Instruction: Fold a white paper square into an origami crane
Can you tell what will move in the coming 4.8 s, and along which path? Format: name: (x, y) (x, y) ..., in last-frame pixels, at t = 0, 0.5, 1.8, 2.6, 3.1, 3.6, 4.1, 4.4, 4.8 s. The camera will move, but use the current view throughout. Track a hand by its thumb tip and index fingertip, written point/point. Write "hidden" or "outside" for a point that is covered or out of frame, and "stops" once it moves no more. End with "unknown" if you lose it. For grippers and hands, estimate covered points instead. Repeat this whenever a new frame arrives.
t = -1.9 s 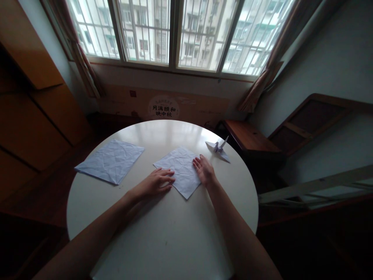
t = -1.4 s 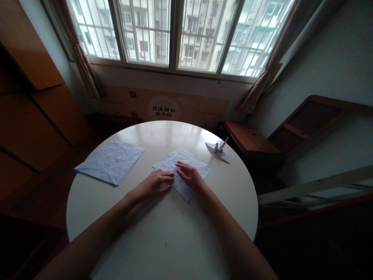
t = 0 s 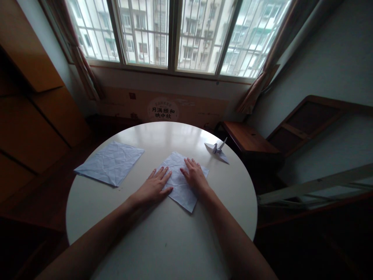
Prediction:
creased white paper square: (183, 177) (182, 178) (175, 179) stops
left hand: (173, 189)/(172, 173) (172, 189)/(173, 174) (170, 181)/(168, 173) (172, 188)/(170, 172) (175, 193)/(174, 174) (175, 194)/(175, 175) (162, 177)/(161, 169) (170, 186)/(173, 176) (171, 187)/(175, 181)
right hand: (180, 170)/(182, 159) (175, 176)/(176, 166) (173, 177)/(171, 169) (183, 170)/(188, 161) (181, 171)/(186, 163) unknown

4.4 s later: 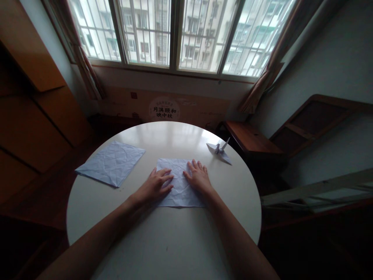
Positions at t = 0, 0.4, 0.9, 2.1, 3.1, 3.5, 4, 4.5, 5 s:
left hand: (171, 186)/(175, 177) (172, 187)/(177, 181) (172, 188)/(176, 182) (172, 189)/(177, 182) (173, 189)/(177, 182) (176, 212)/(184, 192) (171, 185)/(173, 176) (167, 182)/(167, 172) (167, 184)/(169, 172)

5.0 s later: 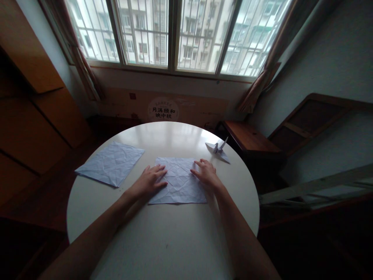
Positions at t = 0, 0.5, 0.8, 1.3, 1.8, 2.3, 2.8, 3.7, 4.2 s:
creased white paper square: (177, 179) (175, 174) (175, 175) (175, 175) (174, 175) (175, 174) (171, 166) (171, 166) (175, 159)
left hand: (167, 184)/(168, 172) (163, 177)/(165, 169) (160, 173)/(161, 168) (158, 170)/(155, 168) (153, 160)/(155, 156) (164, 173)/(165, 165) (159, 166)/(157, 157) (151, 163)/(152, 157) (155, 163)/(155, 156)
right hand: (191, 170)/(194, 162) (185, 177)/(185, 165) (187, 175)/(188, 164) (190, 170)/(195, 163) (191, 171)/(195, 163) (191, 171)/(194, 163) (192, 161)/(195, 152) (192, 162)/(190, 159) (194, 159)/(194, 158)

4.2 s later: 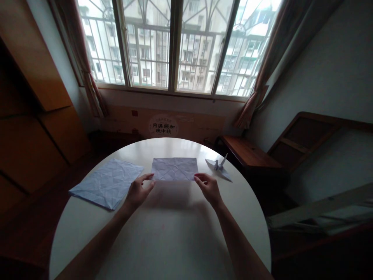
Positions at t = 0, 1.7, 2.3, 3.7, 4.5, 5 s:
creased white paper square: (174, 177) (174, 185) (174, 188) (179, 202) (182, 199) (178, 202)
right hand: (194, 177)/(194, 176) (192, 188)/(191, 189) (192, 185)/(195, 173) (182, 191)/(184, 191) (184, 184)/(187, 185) (182, 184)/(182, 178)

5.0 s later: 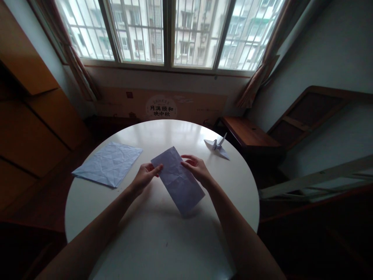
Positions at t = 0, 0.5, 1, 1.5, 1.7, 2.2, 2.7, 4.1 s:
creased white paper square: (177, 180) (176, 195) stops
right hand: (181, 163)/(181, 158) (179, 165)/(181, 167) (180, 164)/(183, 166) (181, 162)/(183, 165) (181, 163)/(184, 166) (181, 163)/(184, 166) (182, 162)/(184, 167) (184, 159)/(184, 162)

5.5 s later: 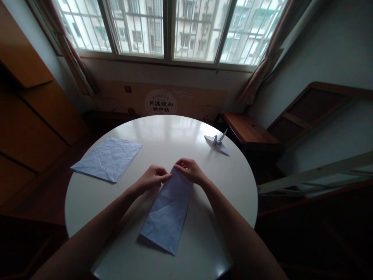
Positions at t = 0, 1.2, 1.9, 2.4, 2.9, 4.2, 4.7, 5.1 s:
creased white paper square: (170, 208) (173, 181) (178, 170) (175, 172) (169, 168) stops
left hand: (173, 176)/(169, 181) (171, 173)/(172, 168) (170, 177)/(173, 174) (170, 183)/(173, 175) (168, 177)/(168, 164) stops
right hand: (174, 166)/(175, 168) (189, 154)/(188, 153) (183, 165)/(183, 160) (181, 167)/(178, 159) (180, 168)/(178, 162) stops

